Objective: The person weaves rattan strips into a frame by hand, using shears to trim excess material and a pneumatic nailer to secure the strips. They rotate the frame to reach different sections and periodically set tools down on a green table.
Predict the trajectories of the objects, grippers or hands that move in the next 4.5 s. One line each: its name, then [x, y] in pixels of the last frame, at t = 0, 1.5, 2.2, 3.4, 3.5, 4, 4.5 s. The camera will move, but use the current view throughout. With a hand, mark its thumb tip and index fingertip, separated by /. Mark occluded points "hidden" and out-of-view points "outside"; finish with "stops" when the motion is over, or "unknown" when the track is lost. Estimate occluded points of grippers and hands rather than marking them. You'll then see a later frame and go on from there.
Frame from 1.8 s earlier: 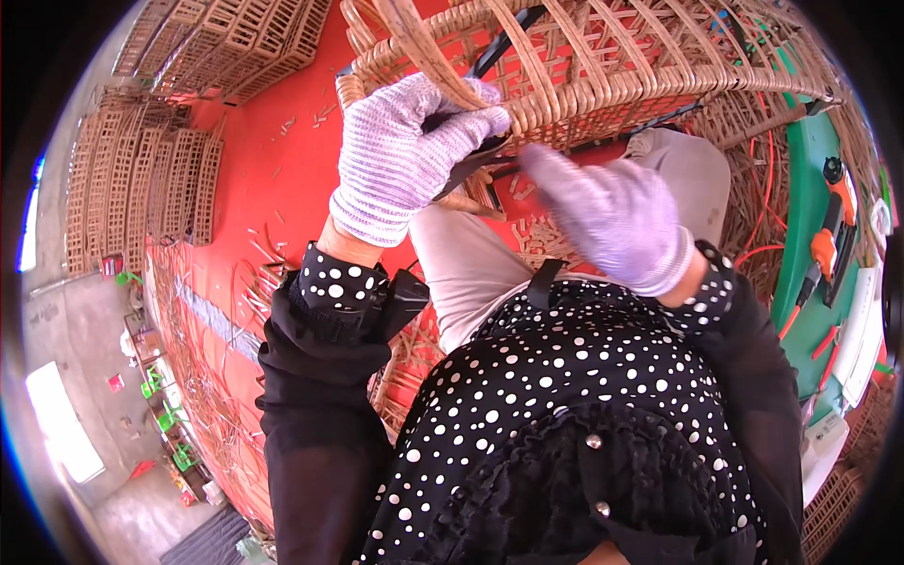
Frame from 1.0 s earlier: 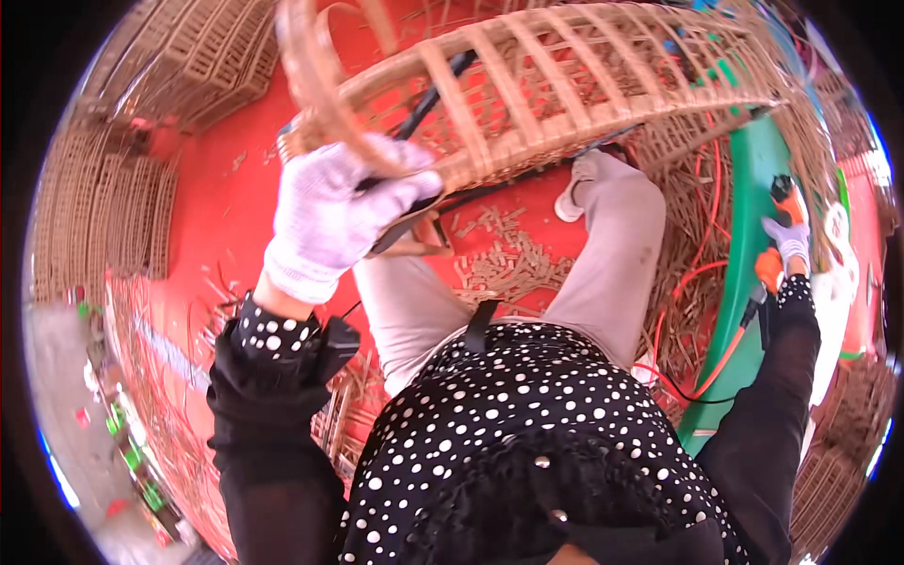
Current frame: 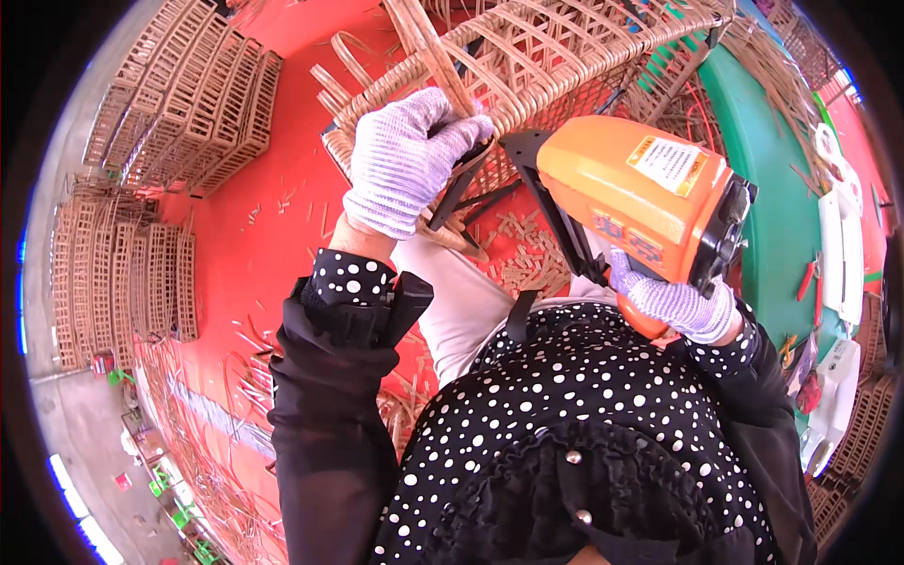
woven rattan frame: [530, 71] [518, 75] [534, 85] [548, 66] [536, 58] [526, 45] [536, 55]
orange pneumatic nailer: [636, 209] [618, 206] [751, 186] [794, 191] stops
rattan strip: [349, 54] [349, 54] [349, 54] [349, 54] [349, 54] [347, 61] [494, 192]
left hand: [485, 127]/[465, 119] [477, 127]/[458, 136] [492, 167]/[456, 135] [497, 166]/[470, 159] [460, 178]/[455, 168] [359, 48]/[364, 58] [447, 172]/[460, 137]
right hand: [617, 276]/[608, 238] [601, 297]/[600, 248] [749, 215]/[747, 199] [767, 183]/[774, 160] [662, 158]/[653, 125] [509, 202]/[471, 168] [510, 220]/[501, 238]

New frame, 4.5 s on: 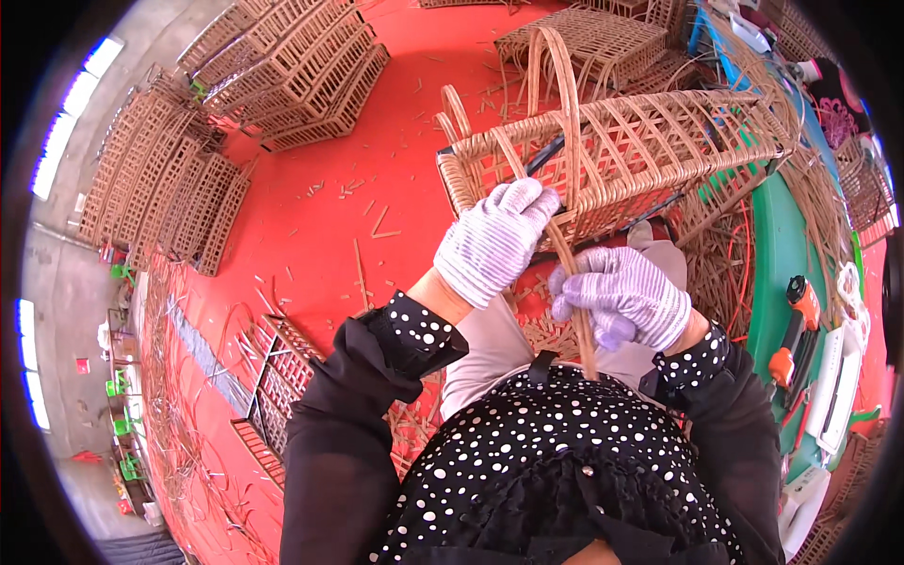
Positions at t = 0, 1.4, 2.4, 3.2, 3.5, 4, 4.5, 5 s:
woven rattan frame: [629, 153] [627, 158] [646, 132] [648, 143] [654, 145] [647, 143] [651, 146] [643, 149]
rattan strip: [562, 251] [525, 189] [513, 163] [511, 148] [500, 167] [499, 186] [482, 182] [533, 237]
left hand: [528, 221]/[548, 197] [506, 200]/[508, 189] [522, 201]/[510, 199] [506, 129]/[510, 145] [520, 197]/[522, 195] [493, 189]/[510, 194] [498, 198]/[518, 202] [542, 308]/[548, 294]
right hand: [571, 277]/[555, 289] [531, 247]/[536, 234] [539, 162]/[537, 148] [532, 196]/[553, 201] [533, 196]/[540, 211] [518, 189]/[534, 204] [534, 199]/[539, 214] [535, 234]/[524, 197]

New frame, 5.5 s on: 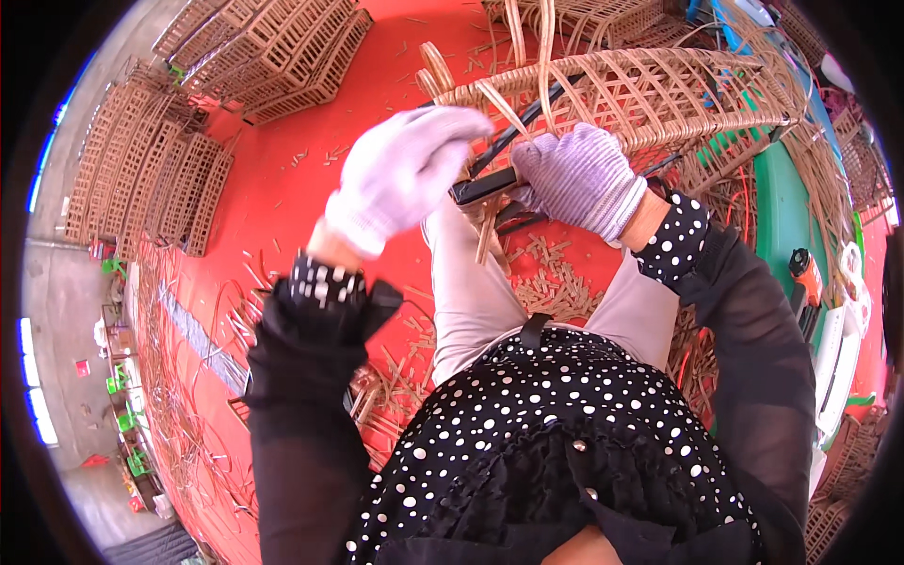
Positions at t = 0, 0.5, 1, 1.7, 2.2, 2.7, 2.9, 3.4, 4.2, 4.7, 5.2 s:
woven rattan frame: [629, 106] [623, 109] [627, 97] [648, 97] [621, 98] [640, 103] [637, 105] [641, 90] [591, 113] [561, 115] [547, 115]
orange pneumatic nailer: [804, 282] [804, 282] [804, 282] [804, 282] [804, 282] [804, 282] [804, 282] [804, 282] [812, 287] [669, 168] [584, 138]
rattan strip: [511, 141] [511, 172] [502, 167] [492, 161] [501, 170] [506, 174] [504, 167] [474, 153] [519, 171] [527, 181] [521, 136]
left hand: [454, 151]/[484, 123] [494, 164]/[465, 160] [510, 236]/[502, 237] [458, 187]/[461, 184] [474, 213]/[481, 195] [499, 226]/[499, 209] [500, 217]/[497, 205] [461, 211]/[452, 214] [506, 215]/[500, 208] [515, 219]/[511, 208] [511, 217]/[514, 210]
right hand: [520, 186]/[532, 163] [513, 188]/[526, 167] [509, 195]/[522, 157] [505, 191]/[512, 155] [503, 198]/[516, 163] [593, 215]/[601, 183] [771, 203]/[784, 190] [819, 278]/[823, 279] [810, 300]/[813, 284] [752, 263]/[741, 227] [692, 214]/[661, 166]

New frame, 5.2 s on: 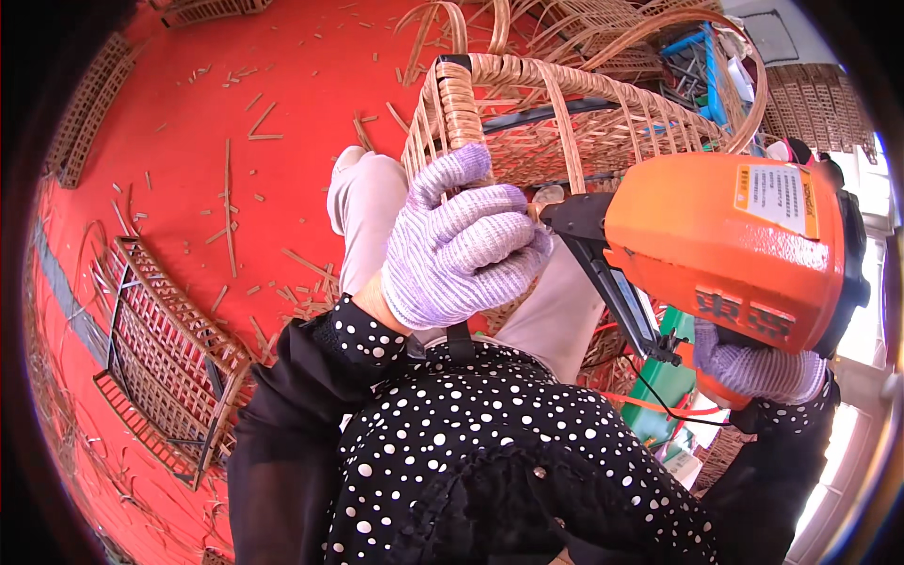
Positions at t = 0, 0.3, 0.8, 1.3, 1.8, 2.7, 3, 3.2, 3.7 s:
woven rattan frame: [586, 134] [587, 132] [579, 121] [659, 177] [645, 176] [640, 171] [629, 149] [628, 142] [650, 162]
orange pneumatic nailer: [713, 261] [713, 257] [700, 243] [727, 349] [727, 320] stops
red-handled shears: [674, 401] [674, 401] [674, 401] [674, 401] [674, 401] [695, 326] [604, 224] [594, 222] [682, 241]
rattan strip: [569, 155] [571, 151] [568, 151] hidden hidden [530, 192] [563, 181] [564, 169] [553, 192]
left hand: [520, 248]/[547, 255] [526, 242]/[543, 255] [534, 227]/[528, 177] [532, 205]/[502, 182] [449, 168]/[430, 147] [485, 172]/[502, 150] [546, 180]/[541, 162] [548, 178]/[545, 161] [454, 54]/[465, 32]
right hand: [711, 323]/[709, 275] [712, 309]/[708, 264] [704, 332]/[693, 296] [707, 345]/[712, 342] [729, 359]/[716, 363] [690, 350]/[714, 310] [626, 276]/[667, 205] [618, 270]/[658, 192] [677, 277]/[706, 238]

